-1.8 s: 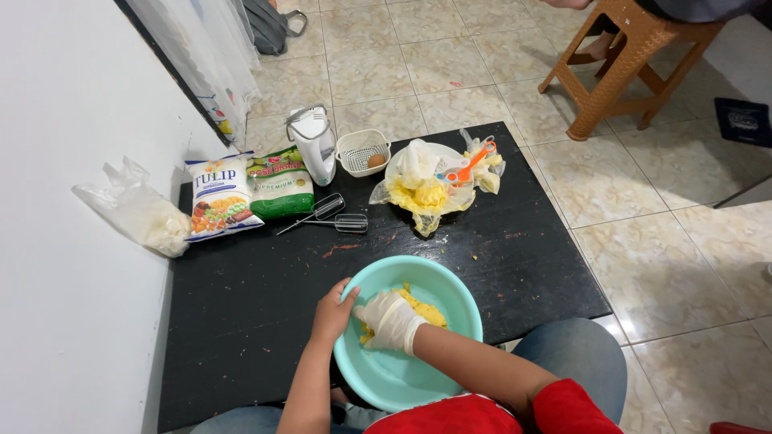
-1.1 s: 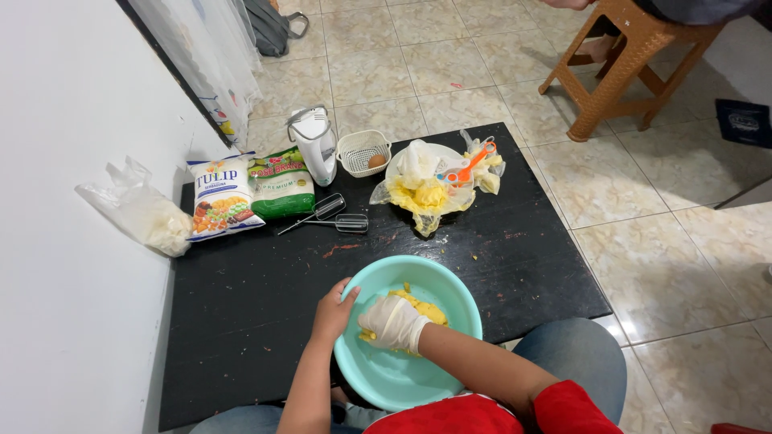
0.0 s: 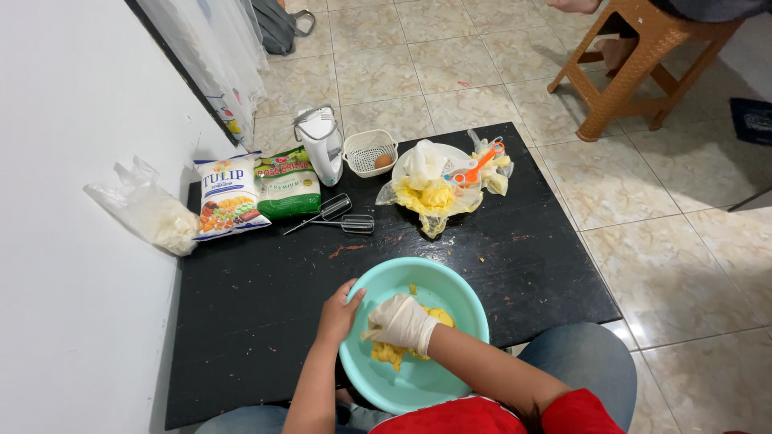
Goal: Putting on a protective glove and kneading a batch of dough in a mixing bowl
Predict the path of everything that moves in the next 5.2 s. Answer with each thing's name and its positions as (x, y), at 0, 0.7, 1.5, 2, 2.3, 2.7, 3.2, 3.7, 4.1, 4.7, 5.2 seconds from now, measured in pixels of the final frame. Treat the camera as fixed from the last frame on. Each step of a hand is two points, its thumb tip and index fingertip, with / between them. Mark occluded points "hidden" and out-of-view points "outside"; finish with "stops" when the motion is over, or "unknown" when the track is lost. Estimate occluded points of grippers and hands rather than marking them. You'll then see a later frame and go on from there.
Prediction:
turquoise plastic mixing bowl: (414, 336) (415, 336) (415, 337) (414, 336) (414, 337) (413, 337) (407, 316) (409, 321) stops
yellow dough: (408, 336) (421, 328) (419, 332) (407, 348) (407, 348) (407, 348) (408, 335) (400, 340) (403, 341) (391, 328) (391, 325)
left hand: (363, 289)/(359, 281) (364, 288)/(358, 279) (364, 289)/(357, 280) (364, 287)/(358, 279) (364, 287)/(357, 280) (362, 287)/(356, 280) (349, 285)/(342, 277) (354, 285)/(347, 276) (353, 285)/(347, 276) (348, 291)/(343, 281) (347, 290)/(343, 282)
right hand: (364, 334)/(380, 330) (385, 381)/(390, 364) (372, 367)/(391, 359) (394, 353)/(394, 293) (397, 324)/(394, 308) (398, 307)/(404, 296) (407, 334)/(410, 293) (411, 364)/(378, 303) (395, 348)/(397, 323) (388, 320)/(386, 305) (388, 342)/(388, 287)

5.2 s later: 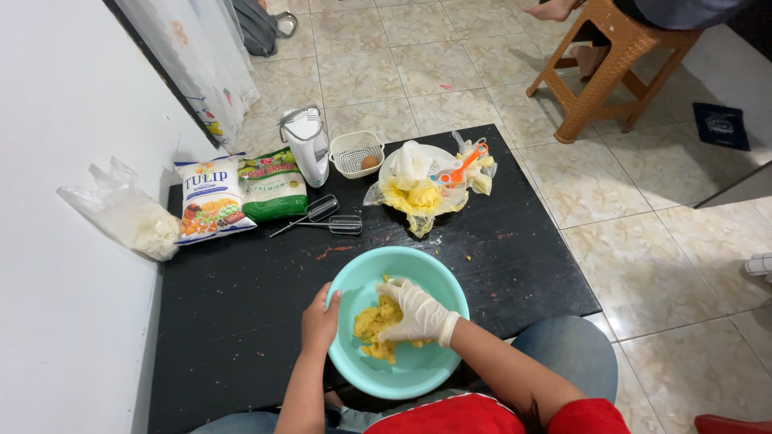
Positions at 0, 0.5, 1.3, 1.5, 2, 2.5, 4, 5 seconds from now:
right hand: (380, 341)/(379, 286) (392, 359)/(369, 298) (404, 324)/(378, 309) (403, 327)/(379, 308) (399, 355)/(381, 319) (396, 377)/(365, 324) (380, 320)/(380, 286) (352, 327)/(367, 310)

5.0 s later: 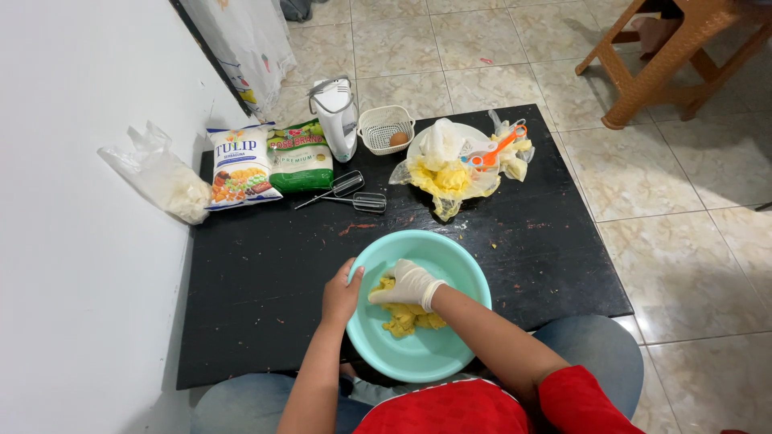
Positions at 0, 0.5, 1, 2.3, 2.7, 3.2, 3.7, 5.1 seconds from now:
right hand: (368, 303)/(384, 288) (386, 318)/(378, 296) (383, 305)/(384, 279) (424, 327)/(408, 298) (412, 307)/(412, 289) (385, 309)/(411, 300) (404, 320)/(408, 292) (402, 304)/(411, 296)

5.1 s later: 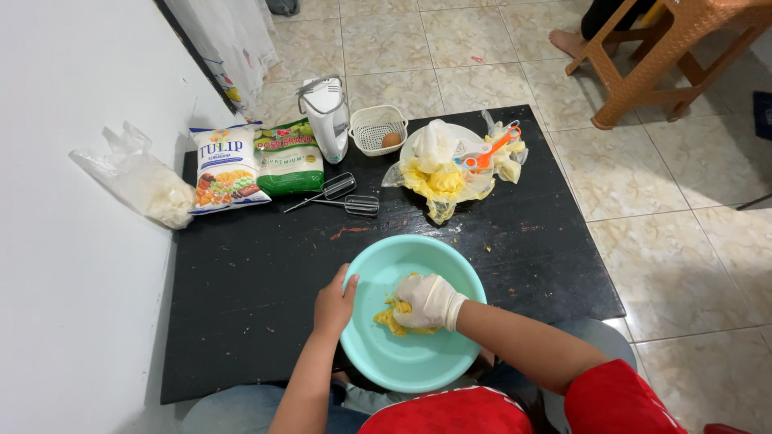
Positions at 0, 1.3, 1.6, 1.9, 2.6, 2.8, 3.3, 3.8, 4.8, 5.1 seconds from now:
right hand: (397, 314)/(406, 306) (435, 357)/(417, 276) (433, 348)/(429, 278) (429, 332)/(436, 303) (425, 338)/(428, 325) (423, 328)/(428, 311) (394, 328)/(417, 296) (385, 337)/(389, 279) (392, 327)/(400, 306) (392, 329)/(403, 308)

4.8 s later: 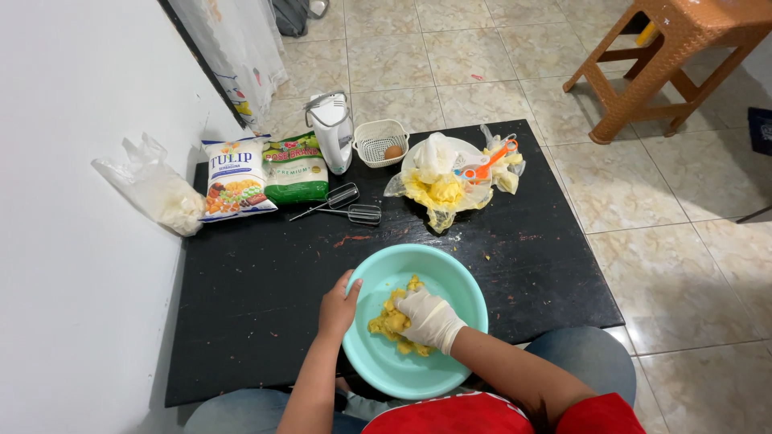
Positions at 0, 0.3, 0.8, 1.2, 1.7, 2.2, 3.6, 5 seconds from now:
right hand: (394, 329)/(402, 310) (394, 332)/(404, 312) (399, 328)/(408, 293) stops

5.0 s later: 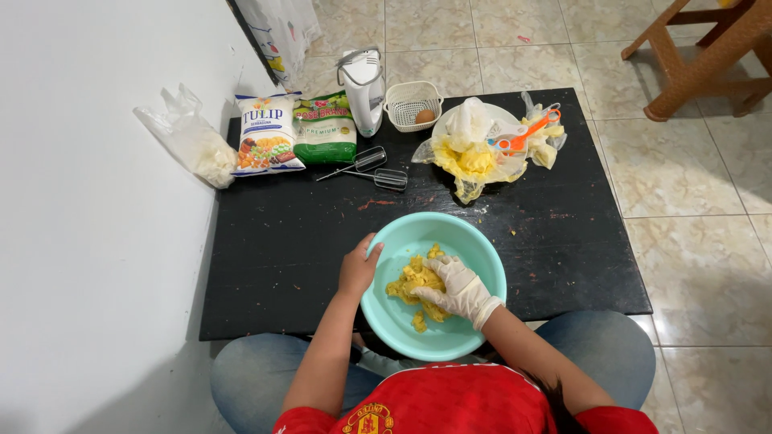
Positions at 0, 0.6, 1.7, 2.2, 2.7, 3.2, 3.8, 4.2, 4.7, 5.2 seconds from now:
right hand: (417, 294)/(426, 264) (416, 292)/(425, 264) (416, 294)/(425, 264) (416, 293)/(425, 264) (417, 293)/(425, 264) (417, 293)/(425, 264) (416, 294)/(425, 264) (416, 293)/(426, 264) (417, 299)/(406, 265) (405, 296)/(415, 256)

